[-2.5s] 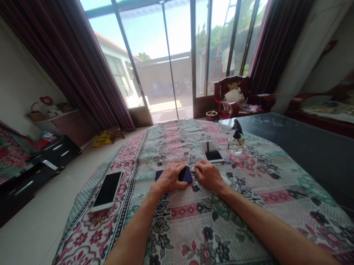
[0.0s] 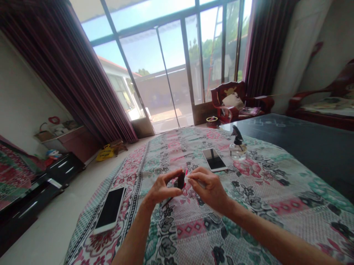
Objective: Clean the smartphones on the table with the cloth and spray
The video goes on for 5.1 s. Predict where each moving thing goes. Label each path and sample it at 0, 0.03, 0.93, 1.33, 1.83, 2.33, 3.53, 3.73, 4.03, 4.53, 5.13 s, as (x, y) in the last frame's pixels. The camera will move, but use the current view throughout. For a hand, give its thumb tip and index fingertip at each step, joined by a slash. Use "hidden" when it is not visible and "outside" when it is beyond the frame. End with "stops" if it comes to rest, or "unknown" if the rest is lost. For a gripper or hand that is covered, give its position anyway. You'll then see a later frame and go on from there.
dark blue smartphone with red edges: (177, 182) (177, 182) (179, 183) (178, 184) (179, 187) (179, 187) (177, 185) (180, 189) (176, 185) (175, 189) (169, 182)
white cleaning cloth: (187, 179) (187, 179) (189, 175) (189, 176) (192, 177) (191, 178) (187, 181) (191, 177) (186, 183) (217, 206) (217, 207)
left hand: (181, 193)/(182, 171) (181, 193)/(182, 171) (183, 194)/(184, 172) (183, 195)/(185, 173) (185, 197)/(187, 175) (185, 197)/(187, 175) (184, 195)/(185, 173) (187, 198)/(188, 175) (183, 194)/(185, 172) (186, 191)/(186, 178) (176, 185)/(168, 177)
right hand: (191, 178)/(187, 180) (191, 179)/(187, 180) (193, 177)/(189, 177) (192, 178)/(189, 179) (194, 176)/(192, 180) (193, 178)/(192, 181) (190, 180)/(189, 182) (194, 176)/(193, 179) (189, 181)/(187, 183) (192, 178)/(191, 181) (195, 184)/(195, 187)

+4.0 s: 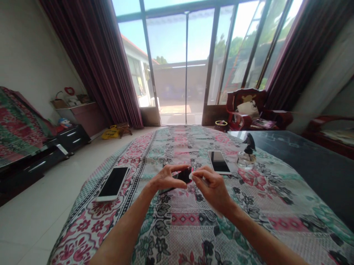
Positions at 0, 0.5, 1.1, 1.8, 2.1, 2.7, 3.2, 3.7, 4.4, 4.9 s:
dark blue smartphone with red edges: (180, 177) (177, 180) (171, 172) (167, 186) (173, 187) (178, 187) (177, 185) (178, 180) stops
white cleaning cloth: (191, 177) (216, 205) (214, 207) (214, 208) (215, 207) (215, 206) (215, 206) (214, 201) (215, 207) (214, 211)
left hand: (185, 186)/(190, 167) (189, 184)/(189, 172) (177, 177)/(170, 168) (154, 182)/(166, 166) (164, 198)/(177, 174) (181, 199)/(185, 180) (183, 197)/(187, 178) (179, 191)/(184, 169) stops
right hand: (194, 176)/(192, 177) (197, 174)/(195, 177) (197, 181)/(195, 184) (196, 181)/(195, 184) (196, 181)/(196, 184) (197, 181)/(195, 184) (196, 184)/(195, 184) (200, 175)/(199, 177) (195, 175)/(194, 177) (195, 176)/(192, 178)

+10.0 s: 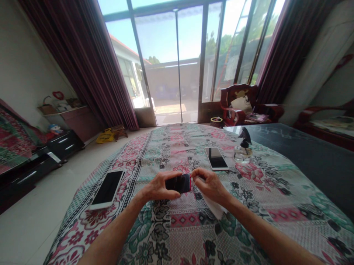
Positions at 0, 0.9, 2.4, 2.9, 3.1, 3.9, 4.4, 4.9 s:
white cleaning cloth: (213, 206) (210, 206) (207, 201) (204, 202) stops

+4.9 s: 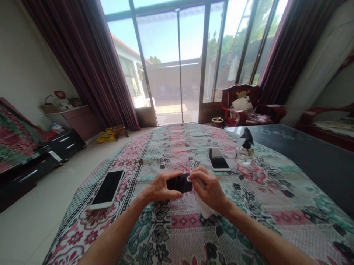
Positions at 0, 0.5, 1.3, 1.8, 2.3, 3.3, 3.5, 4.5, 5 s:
dark blue smartphone with red edges: (179, 184) (179, 185) (176, 181) (176, 181) (177, 182) (177, 182) (179, 186) (168, 178) (164, 184)
white cleaning cloth: (205, 206) (205, 205) (202, 207) (201, 207) (202, 207) (202, 206) (204, 206) (209, 220) (209, 220)
left hand: (180, 195)/(185, 176) (180, 196)/(184, 175) (178, 193)/(184, 171) (178, 193)/(183, 170) (178, 193)/(183, 171) (178, 194)/(182, 171) (181, 199)/(186, 175) (176, 178)/(173, 164) (166, 175)/(166, 175)
right hand: (194, 178)/(189, 180) (195, 176)/(191, 179) (194, 177)/(189, 179) (194, 179)/(189, 180) (194, 178)/(189, 179) (193, 178)/(189, 180) (196, 175)/(192, 177) (187, 185)/(186, 190) (184, 190)/(181, 188)

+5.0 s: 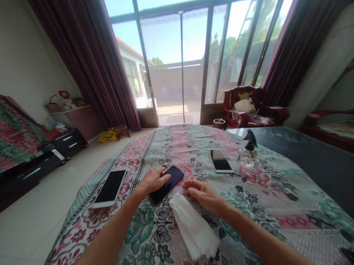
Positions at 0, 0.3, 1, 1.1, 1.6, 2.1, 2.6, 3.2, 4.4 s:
dark blue smartphone with red edges: (166, 184) (170, 187) (179, 182) (181, 186) (182, 186) (208, 160) (220, 160) stops
left hand: (168, 176)/(168, 176) (167, 179)/(172, 181) (175, 179)/(179, 176) (175, 181)/(178, 181) (175, 180)/(180, 178) (201, 156)/(202, 151) (216, 158)/(219, 153) unknown
right hand: (187, 191)/(184, 189) (186, 187)/(181, 182) (193, 183)/(190, 181) (193, 184)/(188, 181) (193, 187)/(187, 182) (218, 158)/(214, 154) (229, 161)/(226, 156) (226, 163)/(223, 157) (225, 172)/(218, 159)

